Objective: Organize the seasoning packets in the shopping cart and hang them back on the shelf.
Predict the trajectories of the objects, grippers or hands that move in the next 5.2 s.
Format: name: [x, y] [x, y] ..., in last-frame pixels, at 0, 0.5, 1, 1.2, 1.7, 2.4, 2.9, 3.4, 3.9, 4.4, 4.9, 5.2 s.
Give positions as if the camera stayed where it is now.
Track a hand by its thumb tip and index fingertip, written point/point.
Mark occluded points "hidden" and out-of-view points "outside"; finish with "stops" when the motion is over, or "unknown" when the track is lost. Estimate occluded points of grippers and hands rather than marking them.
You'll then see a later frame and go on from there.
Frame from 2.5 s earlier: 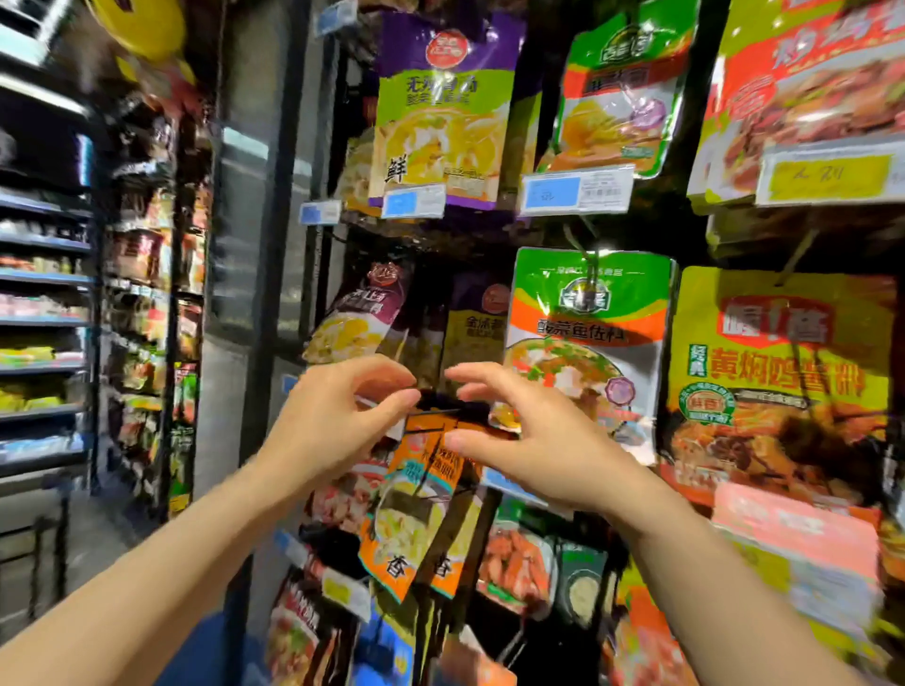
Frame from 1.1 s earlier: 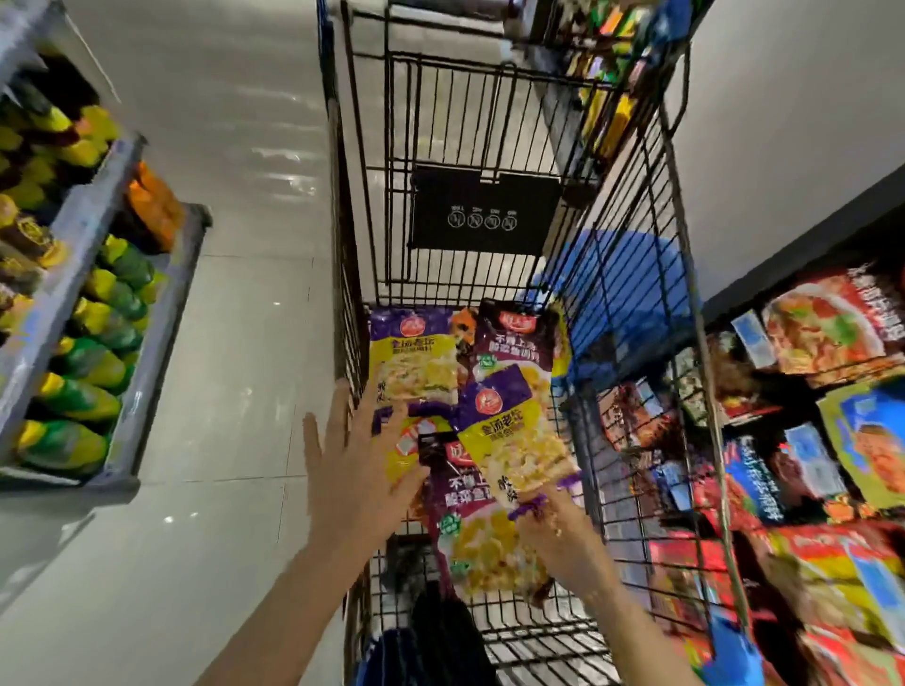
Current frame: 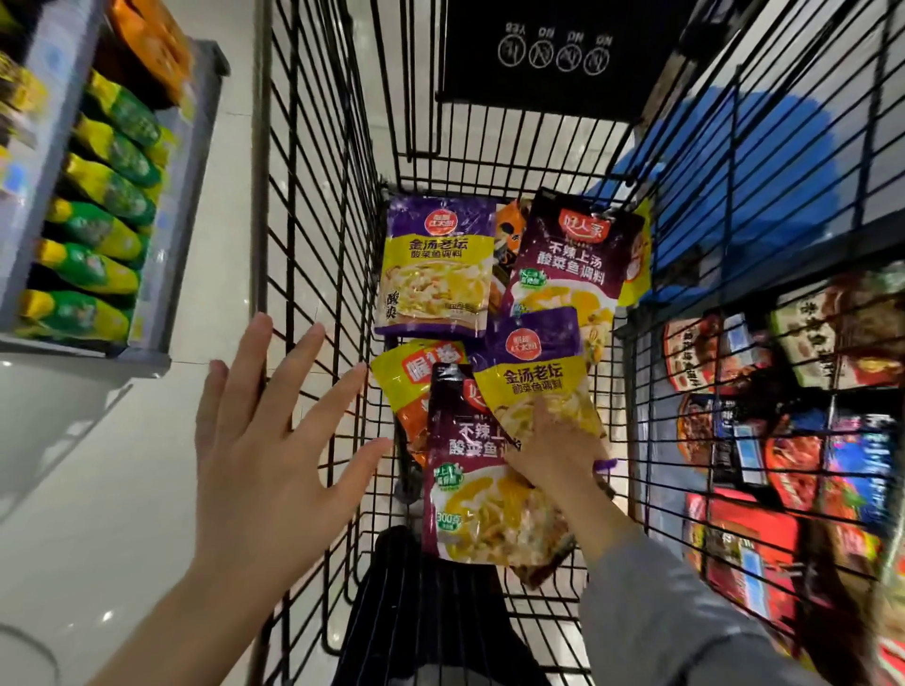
purple and yellow seasoning packet: [540, 386] [474, 500] [459, 475] [459, 475] [459, 475] [459, 475] [453, 461] hidden hidden hidden hidden hidden
purple and yellow seasoning packet: [437, 266] [437, 266] [438, 260] [447, 265] [497, 429] [521, 471] [516, 477] [516, 520] [617, 588] [627, 469] [618, 440] [621, 447]
maroon seasoning packet: [488, 470] [488, 470] [488, 470] [488, 470] [488, 470] [488, 470] [488, 470] [488, 470] [488, 470] [480, 423] [532, 397] [532, 397]
maroon seasoning packet: [570, 272] [570, 272] [570, 272] [570, 272] [570, 272] [570, 272] [570, 272] [570, 272] [570, 272] [570, 272] [579, 260] [576, 248]
left hand: [379, 431]/[354, 370] [385, 439]/[363, 382] [386, 434]/[369, 395] [393, 431]/[375, 390] [409, 406]/[393, 368] [404, 407]/[385, 364] [399, 407]/[381, 357] [398, 414]/[381, 349] [420, 430]/[437, 363] [494, 340]/[482, 315] [530, 300]/[514, 285] [518, 281]/[521, 225]
right hand: [500, 450]/[546, 391] [420, 524]/[465, 465] [474, 300]/[480, 285] [468, 318]/[483, 283] [515, 493]/[540, 411] [529, 374]/[527, 345] [532, 387]/[516, 370] [526, 445]/[523, 432] [657, 551]/[677, 557] [647, 424]/[653, 427] [624, 416]/[637, 413] [627, 403]/[629, 401]

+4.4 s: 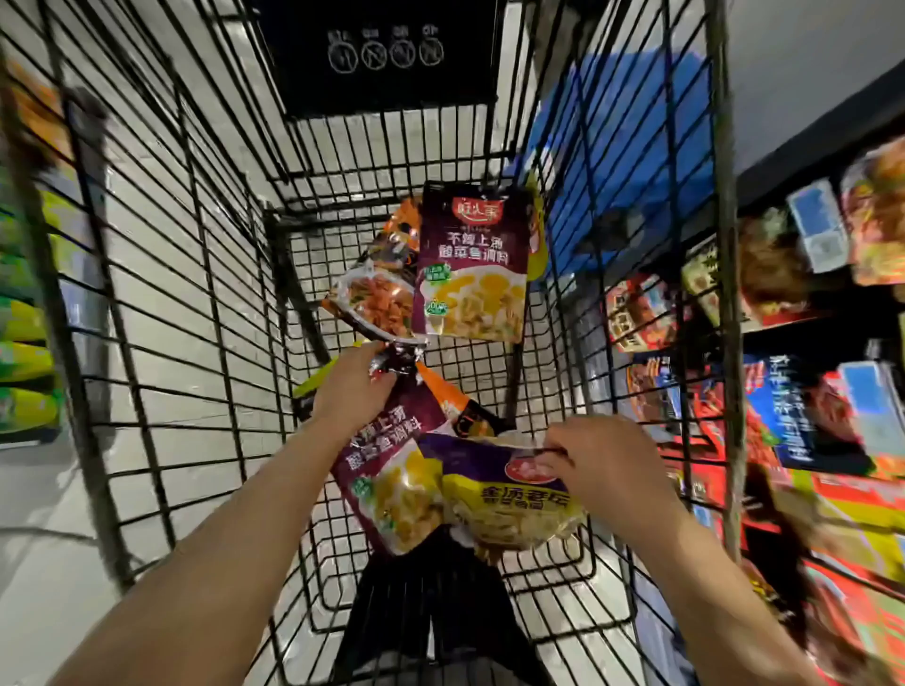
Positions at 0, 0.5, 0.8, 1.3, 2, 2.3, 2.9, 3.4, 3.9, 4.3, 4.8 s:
purple and yellow seasoning packet: [505, 491] [518, 385] [510, 409] [488, 538] [448, 456] [447, 448] [462, 462] outside outside outside hidden
maroon seasoning packet: [392, 455] [413, 434] [413, 434] hidden hidden hidden hidden hidden hidden hidden hidden
maroon seasoning packet: [474, 262] [477, 263] [456, 261] [369, 441] [382, 458] [388, 469] [384, 473] [395, 539] [406, 638] [396, 652] outside
left hand: [394, 369]/[381, 344] [439, 312]/[422, 299] [408, 304]/[399, 248] [380, 490]/[359, 429] [358, 367]/[341, 348] [365, 391]/[366, 361] [358, 389]/[367, 354] [383, 470]/[372, 445] [387, 599]/[392, 568] [386, 594]/[382, 580] outside/[266, 672]
right hand: [528, 436]/[540, 435] [522, 423]/[534, 416] [519, 411]/[524, 407] [541, 452]/[552, 448] [523, 421]/[522, 418] [521, 433]/[519, 432] [518, 434]/[508, 420] [558, 585]/[562, 570] [566, 645]/[567, 626] [608, 649]/[592, 635] outside

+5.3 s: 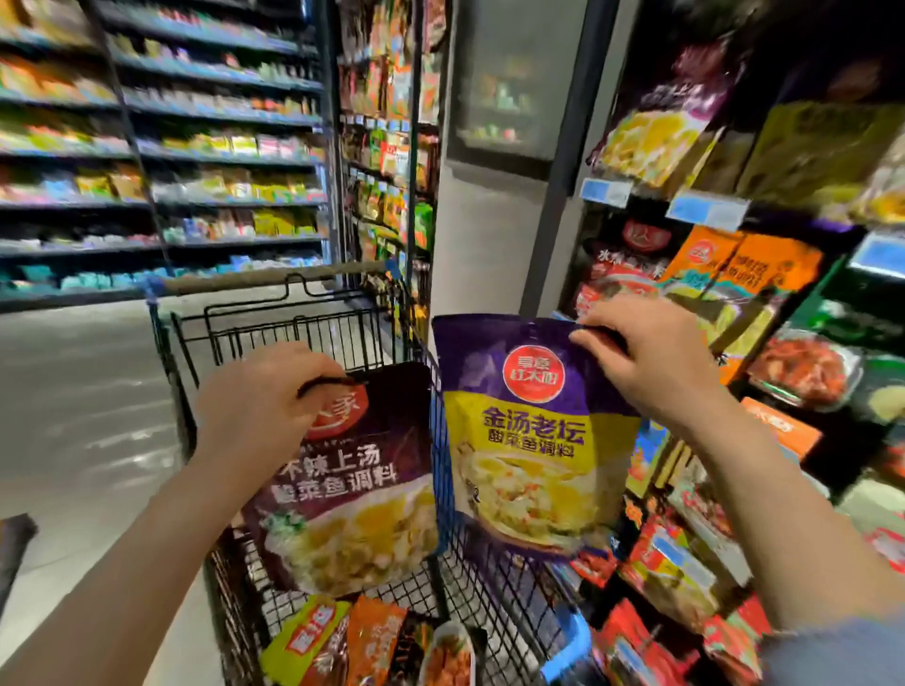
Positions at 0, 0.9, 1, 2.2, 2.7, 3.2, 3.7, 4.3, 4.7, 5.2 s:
purple and yellow seasoning packet: [534, 436] [753, 445] [779, 417] [743, 183] [748, 143] [763, 141] [769, 148] stops
maroon seasoning packet: [346, 484] [526, 420] [561, 402] [612, 199] [607, 187] [631, 178] [621, 174] [637, 177] [650, 177] [652, 189]
left hand: [340, 386]/[339, 377] [541, 313]/[556, 287] [579, 294]/[592, 270] [632, 135]/[653, 86] [628, 125]/[649, 72] [650, 105]/[671, 51] [643, 100]/[662, 45] [661, 108]/[680, 58] [674, 103]/[698, 49] [677, 118]/[698, 68]
right hand: [575, 331]/[578, 329] [889, 234]/[885, 236] outside outside outside outside outside outside outside [853, 43]/outside

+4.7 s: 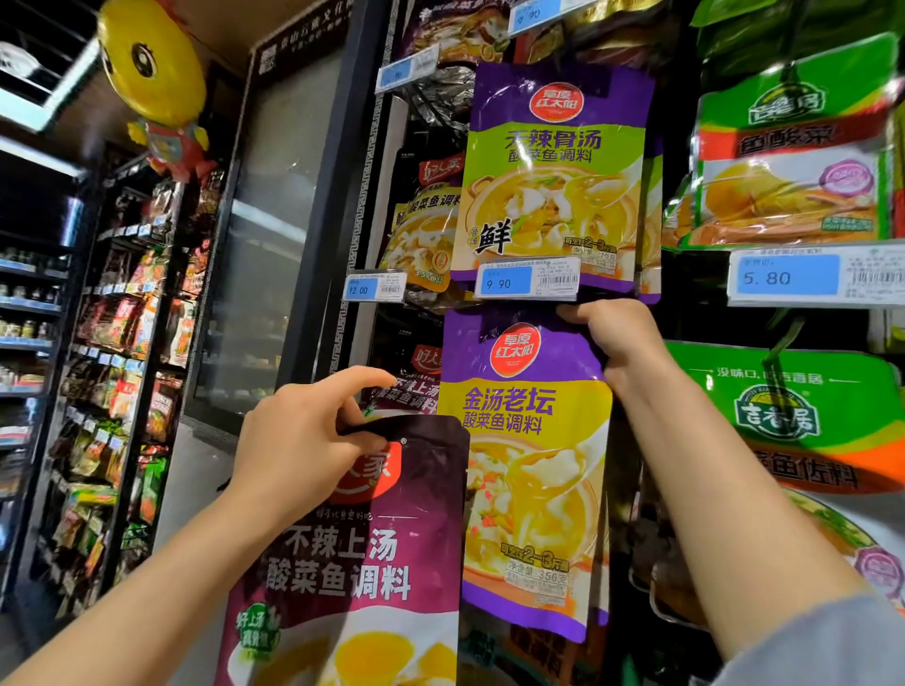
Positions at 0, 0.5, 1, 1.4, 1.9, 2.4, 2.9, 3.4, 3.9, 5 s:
purple and yellow seasoning packet: [526, 460] [522, 454] [546, 436] [563, 458] stops
maroon seasoning packet: [351, 573] [362, 594] [351, 653] outside outside outside [295, 521] [349, 416] [353, 411] [388, 419]
left hand: [380, 442]/[397, 379] [390, 460]/[403, 401] [367, 490]/[380, 439] [355, 512]/[356, 457] [360, 546]/[360, 479] [172, 458]/[169, 412] [278, 351]/[241, 286] [334, 301]/[303, 244] [328, 295]/[303, 236] [282, 475]/[283, 414]
right hand: [556, 315]/[559, 310] [565, 377]/[582, 337] [511, 491]/[519, 453] [459, 418]/[448, 423] [385, 501]/[373, 479] [362, 447]/[344, 432] [389, 360]/[419, 333] [410, 310]/[433, 293] [409, 302]/[421, 292] [330, 415]/[350, 379]

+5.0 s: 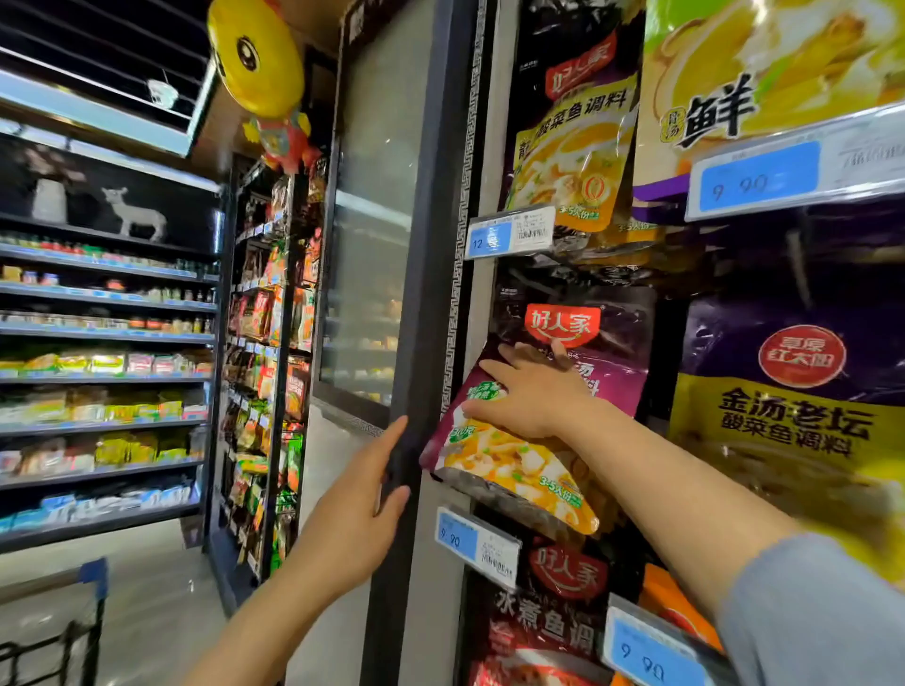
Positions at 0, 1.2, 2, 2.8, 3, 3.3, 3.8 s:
maroon seasoning packet: [544, 410] [425, 589] hidden hidden hidden hidden hidden
left hand: [414, 478]/[409, 404] outside unknown
right hand: [462, 403]/[479, 357] outside unknown

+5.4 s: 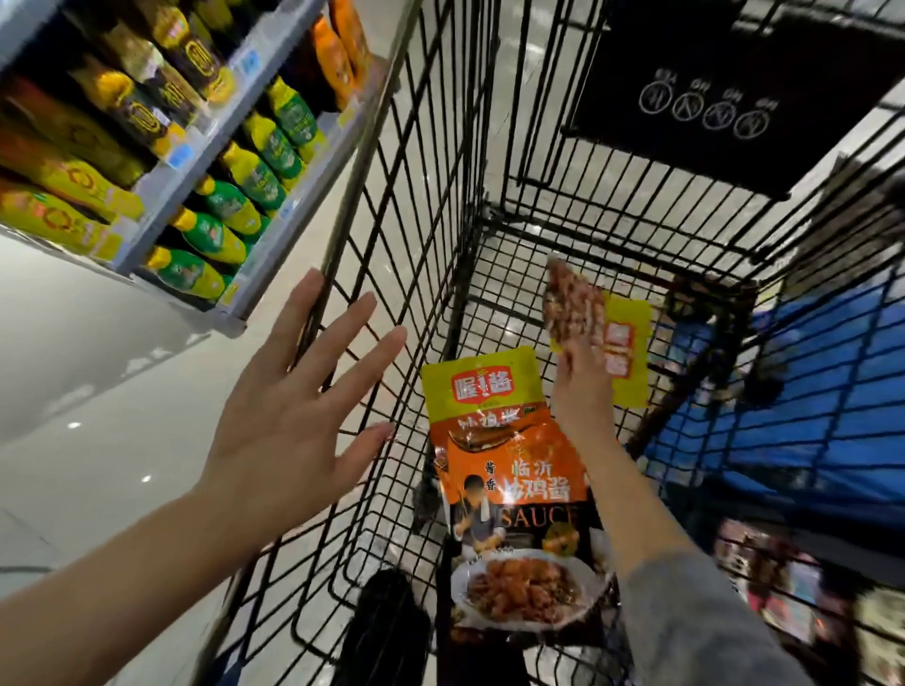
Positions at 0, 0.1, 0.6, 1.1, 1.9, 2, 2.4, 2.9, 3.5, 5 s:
orange and black sauce packet: [520, 526] [520, 526] [520, 526] [520, 526] [520, 526] [520, 526] [548, 540] [549, 530] [552, 534] hidden
lime and red sauce packet: [485, 400] [485, 400] [485, 400] [432, 386] hidden hidden hidden hidden hidden hidden
lime and red sauce packet: [600, 332] [531, 353] [482, 450] [481, 447] [697, 420] [722, 444] [675, 471] [688, 458] [691, 454] hidden
left hand: [390, 412]/[392, 326] [391, 411]/[391, 327] [405, 424]/[397, 337] [402, 425]/[395, 343] [482, 473]/[506, 397] [531, 468]/[538, 409] [519, 446]/[515, 427] [483, 458]/[479, 445] [478, 465]/[483, 466] unknown
right hand: [568, 352]/[561, 352] [529, 394]/[524, 385] [520, 410]/[522, 395] [513, 369]/[509, 357] [779, 471]/[780, 459] [818, 511]/[830, 526] [761, 519]/[777, 506] [770, 490]/[768, 483] [784, 474]/[779, 468] unknown

